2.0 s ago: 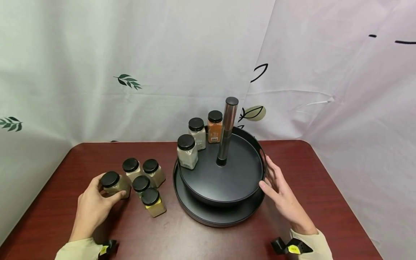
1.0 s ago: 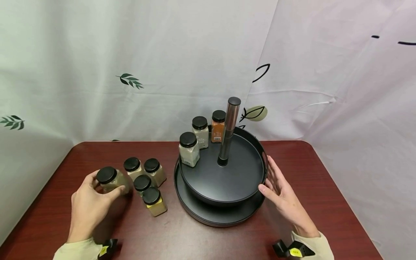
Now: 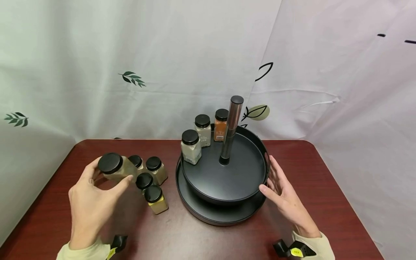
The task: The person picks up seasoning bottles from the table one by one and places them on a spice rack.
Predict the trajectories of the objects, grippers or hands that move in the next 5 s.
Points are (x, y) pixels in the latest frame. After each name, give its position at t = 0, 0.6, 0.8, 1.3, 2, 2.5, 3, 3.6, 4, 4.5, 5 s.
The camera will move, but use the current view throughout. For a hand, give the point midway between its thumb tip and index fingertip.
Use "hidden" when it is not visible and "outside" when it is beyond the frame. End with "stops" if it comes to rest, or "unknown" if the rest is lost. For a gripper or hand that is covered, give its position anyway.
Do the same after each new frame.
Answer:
olive-brown spice jar with black lid: (118, 168) (142, 162) (150, 161) (171, 160) (192, 162) (194, 165) (195, 166) (193, 168) (190, 162) stops
left hand: (113, 169) (139, 162) (148, 161) (172, 159) (191, 162) (193, 165) (194, 166) (193, 167) (185, 169) (162, 167) (132, 161)

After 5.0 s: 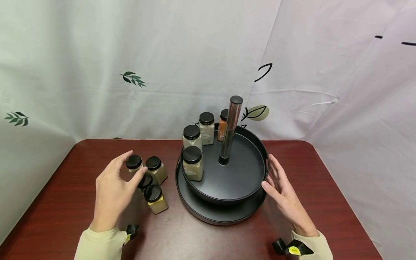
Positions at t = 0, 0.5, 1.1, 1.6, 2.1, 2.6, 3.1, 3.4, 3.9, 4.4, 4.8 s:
cream spice jar with black lid: (135, 165) (135, 165) (135, 165) (137, 165) (137, 165) (136, 166) (131, 167) (124, 163) (122, 159) (129, 159) (143, 161)
left hand: (133, 161) (124, 160) (125, 163) (129, 168) (128, 169) (128, 170) (124, 170) (117, 165) (115, 161) (122, 162) (138, 164)

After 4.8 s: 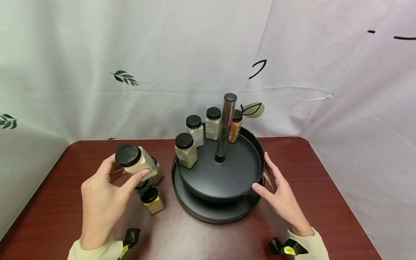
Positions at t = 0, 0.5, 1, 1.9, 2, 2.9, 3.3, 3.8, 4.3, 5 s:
cream spice jar with black lid: (136, 162) (158, 160) (184, 162) (198, 167) (199, 169) (196, 169) (194, 166) stops
left hand: (132, 165) (156, 163) (183, 165) (198, 171) (198, 172) (194, 170) (181, 170) (155, 161) (135, 160) (130, 175)

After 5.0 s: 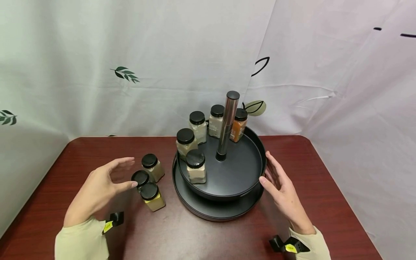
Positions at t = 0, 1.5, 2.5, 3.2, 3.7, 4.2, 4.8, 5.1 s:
green herb jar with black lid: (141, 181) (142, 181) (138, 181) (132, 177) (126, 172) (126, 169) (138, 168) (152, 169)
left hand: (130, 172) (138, 187) (133, 186) (126, 177) (120, 173) (120, 171) (132, 169) (142, 171)

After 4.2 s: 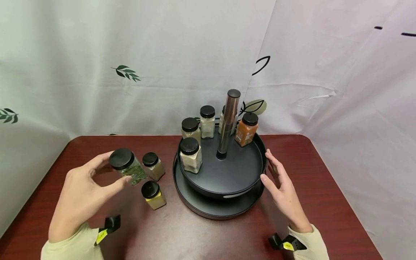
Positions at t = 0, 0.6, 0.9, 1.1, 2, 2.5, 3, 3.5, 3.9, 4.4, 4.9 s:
green herb jar with black lid: (128, 167) (141, 166) (155, 167) (159, 168) (195, 165) (207, 166) stops
left hand: (121, 169) (134, 167) (143, 169) (148, 169) (187, 166) (199, 167) (204, 170) (203, 170) (191, 174) (155, 170) (137, 165)
right hand: (264, 166) (262, 167) (261, 167) (261, 168) (261, 169) (261, 168) (261, 169) (260, 168) (263, 167) (266, 162) (266, 151)

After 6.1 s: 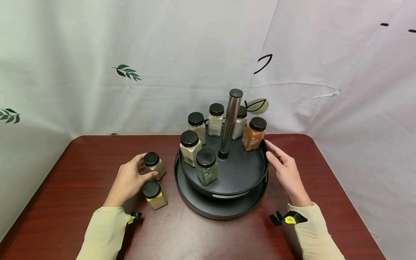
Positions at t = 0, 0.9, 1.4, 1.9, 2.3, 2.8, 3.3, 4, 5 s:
tan spice jar with black lid: (155, 165) (153, 165) (150, 163) (143, 160) (146, 164) (151, 165) (185, 173) (230, 175) (230, 172)
left hand: (148, 165) (147, 164) (143, 163) (137, 161) (134, 163) (138, 163) (154, 170) (195, 169) (212, 171)
right hand: (265, 146) (266, 153) (266, 157) (264, 158) (264, 159) (263, 166) (263, 167) unknown

